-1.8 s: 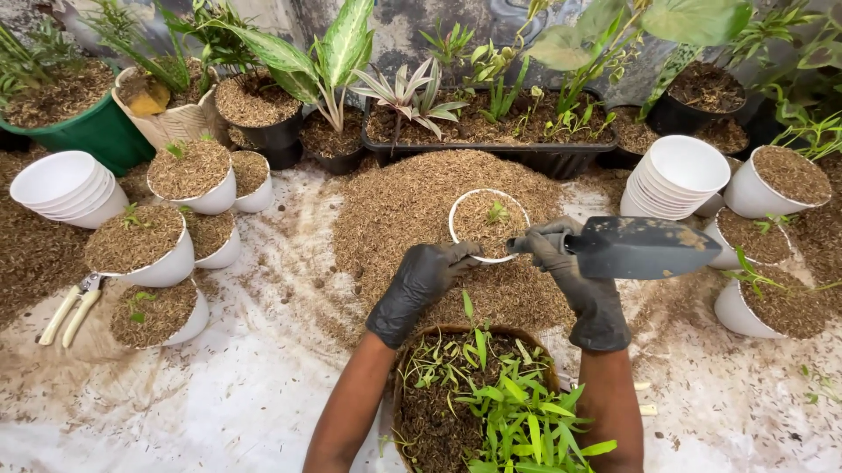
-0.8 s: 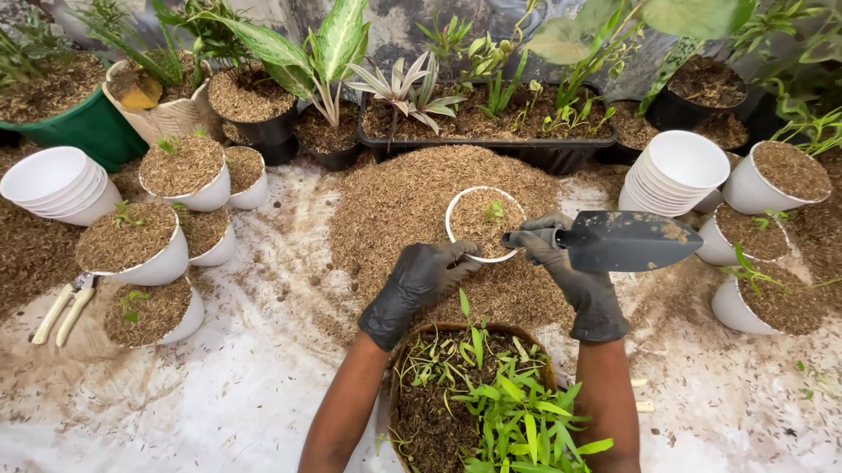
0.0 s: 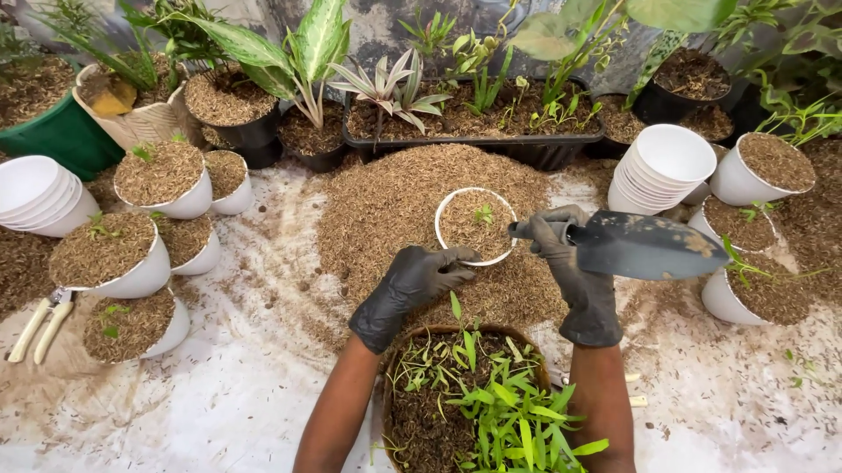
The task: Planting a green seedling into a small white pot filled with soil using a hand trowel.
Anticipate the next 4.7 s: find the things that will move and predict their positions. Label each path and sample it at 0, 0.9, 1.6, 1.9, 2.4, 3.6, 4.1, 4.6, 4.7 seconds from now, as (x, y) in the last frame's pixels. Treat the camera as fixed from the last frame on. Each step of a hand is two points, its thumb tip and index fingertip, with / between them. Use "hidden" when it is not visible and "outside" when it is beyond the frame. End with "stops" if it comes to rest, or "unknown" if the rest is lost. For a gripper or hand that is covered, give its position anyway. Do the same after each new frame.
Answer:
dark metal hand trowel: (626, 243) (591, 230) (603, 236) (585, 237) (607, 239) (598, 242) (588, 242) (596, 237) (600, 241)
left hand: (470, 273)/(473, 257) (466, 271)/(469, 260) (458, 265)/(461, 258) (457, 269)/(460, 260) (461, 269)/(464, 258) (455, 266)/(454, 255) (462, 271)/(462, 251) (464, 274)/(463, 255) (465, 277)/(465, 257)
right hand: (527, 213)/(534, 214) (495, 226)/(504, 229) (505, 222)/(514, 225) (486, 233)/(493, 235) (507, 225)/(513, 230) (498, 224)/(510, 221) (491, 230)/(503, 233) (498, 225)/(508, 227) (501, 220)/(510, 224)

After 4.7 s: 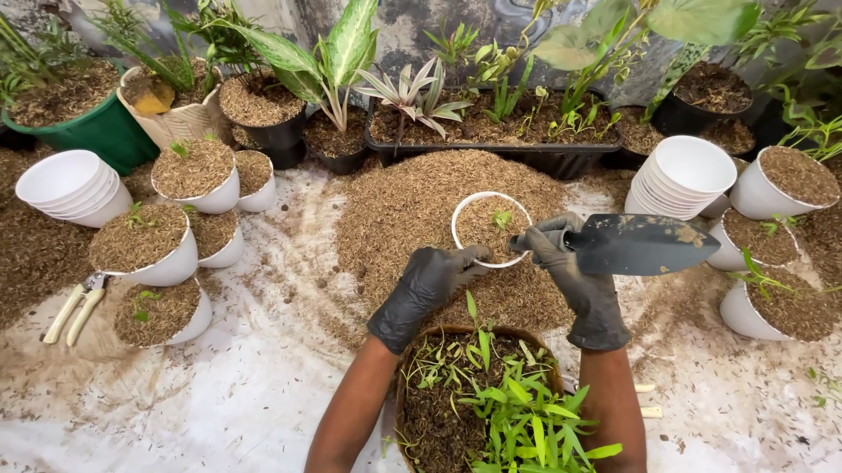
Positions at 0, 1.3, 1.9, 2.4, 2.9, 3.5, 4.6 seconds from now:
dark metal hand trowel: (622, 244) (631, 243) (618, 234) (605, 240) (596, 242) (602, 242) (630, 229)
right hand: (524, 219)/(533, 224) (540, 204)/(551, 207) (534, 200)/(535, 210) (537, 201)/(535, 204) (533, 208)/(541, 186) (525, 202)/(536, 197) (537, 223)/(548, 223)

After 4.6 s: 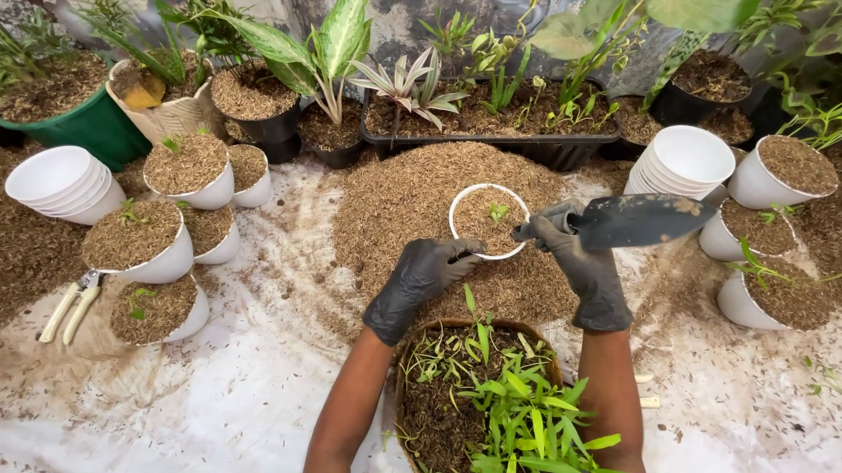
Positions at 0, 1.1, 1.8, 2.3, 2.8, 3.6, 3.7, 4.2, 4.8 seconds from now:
dark metal hand trowel: (624, 222) (610, 239) (614, 240) (591, 241) (593, 234) (605, 232) (606, 234) (626, 237) (612, 235)
left hand: (473, 269)/(482, 248) (473, 272)/(479, 251) (462, 267)/(480, 251) (482, 271)/(480, 256) (473, 252)/(474, 243) (480, 187)/(494, 182) (479, 198)/(491, 183) (473, 205)/(484, 184) (464, 232)/(465, 214)
right hand: (531, 218)/(542, 218) (513, 234)/(515, 231) (521, 208)/(532, 205) (520, 208)/(523, 201) (522, 207)/(527, 196) (523, 209)/(527, 204) (523, 211)/(524, 207) (533, 221)/(530, 210) (515, 236)/(526, 226)

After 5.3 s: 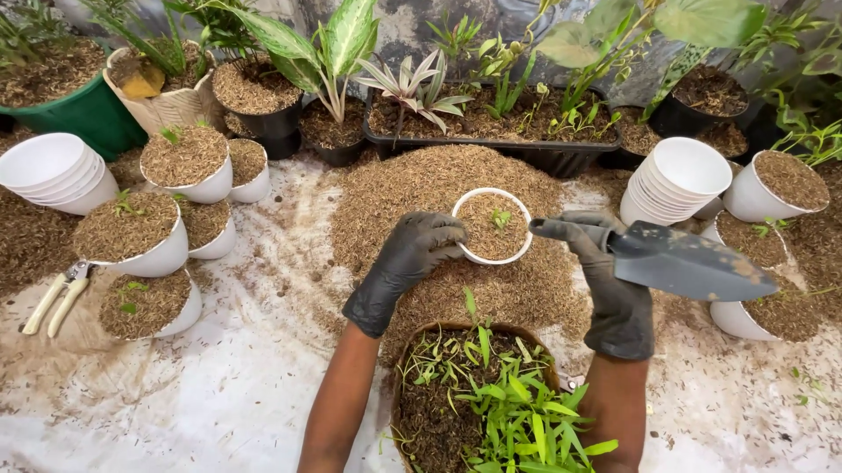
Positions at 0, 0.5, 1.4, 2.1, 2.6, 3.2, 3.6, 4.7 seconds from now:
dark metal hand trowel: (660, 258) (590, 221) (593, 241) (564, 187) (536, 198) (526, 199) (538, 195) (541, 225)
left hand: (466, 255)/(466, 241) (475, 257)/(471, 249) (481, 262)/(474, 242) (482, 249)/(476, 231) (481, 255)/(475, 234) (481, 252)/(474, 233) (480, 251)/(473, 232) (489, 260)/(473, 244)
right hand: (558, 230)/(563, 225) (593, 251)/(610, 265) (589, 262)/(598, 277) (576, 216)/(597, 213) (557, 206)/(567, 220) (552, 211)/(570, 235) (565, 203)/(571, 231) (564, 242)/(570, 269)

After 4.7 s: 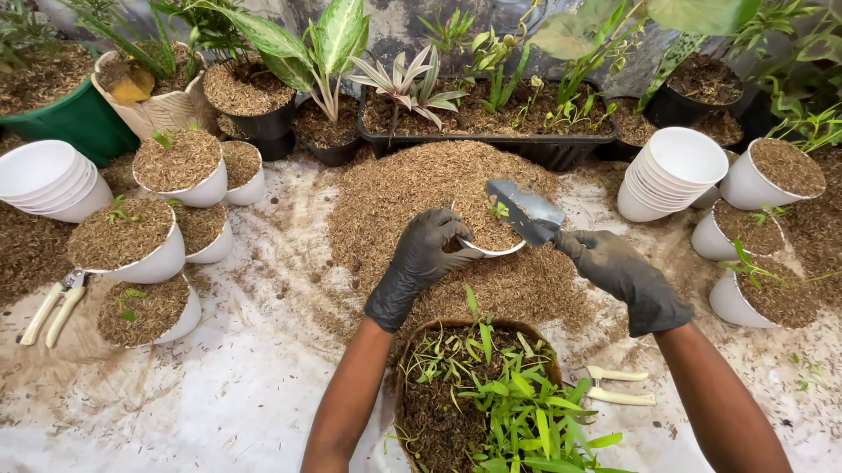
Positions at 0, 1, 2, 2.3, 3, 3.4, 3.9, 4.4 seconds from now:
dark metal hand trowel: (531, 217) (538, 219) (537, 226) (569, 216) (567, 241) (584, 194) (535, 183) (539, 202)
left hand: (481, 254)/(465, 238) (475, 249)/(467, 234) (491, 257)/(485, 207) (487, 260)/(482, 205) (480, 248)/(471, 234) (479, 250)/(470, 239) (479, 250)/(469, 236) (483, 254)/(468, 243)
right hand: (555, 233)/(561, 260) (557, 243)/(555, 259) (558, 253)/(561, 263) (580, 242)/(575, 263) (572, 264)/(579, 269) (593, 232)/(601, 227) (561, 204)/(564, 220) (562, 221)/(566, 238)

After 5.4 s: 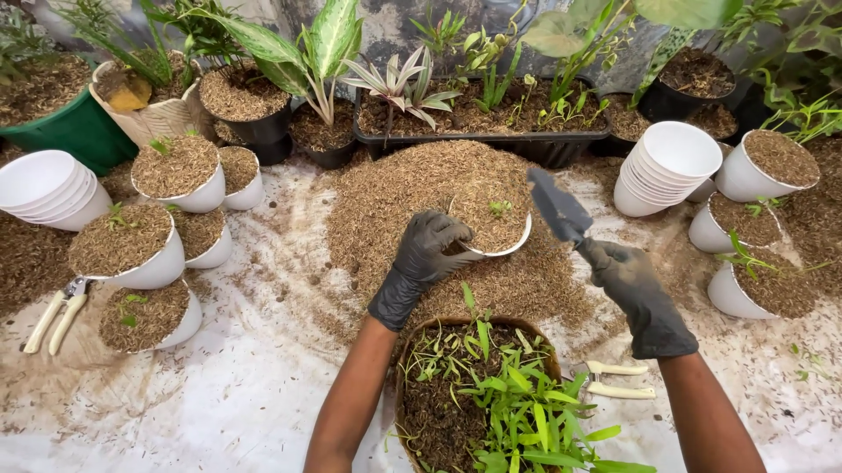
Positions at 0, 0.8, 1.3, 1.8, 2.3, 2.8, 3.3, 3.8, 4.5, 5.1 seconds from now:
dark metal hand trowel: (563, 213) (586, 239) (576, 186) (539, 208) (594, 253) (577, 257) (579, 193) (547, 212) (548, 262) (514, 261)
left hand: (480, 255)/(467, 234) (476, 254)/(465, 231) (482, 256)/(466, 236) (483, 256)/(467, 236) (483, 254)/(470, 229) (470, 241)/(464, 218) (478, 250)/(466, 232) (481, 247)/(468, 232) (480, 250)/(467, 234) (492, 247)/(468, 213)
right hand: (579, 246)/(579, 257) (593, 261)/(598, 272) (590, 226)/(591, 231) (561, 242)/(559, 264) (604, 276)/(605, 287) (584, 272)/(587, 287) (594, 235)/(596, 234) (565, 248)/(561, 257) (574, 312)/(568, 303) (550, 308)/(544, 291)

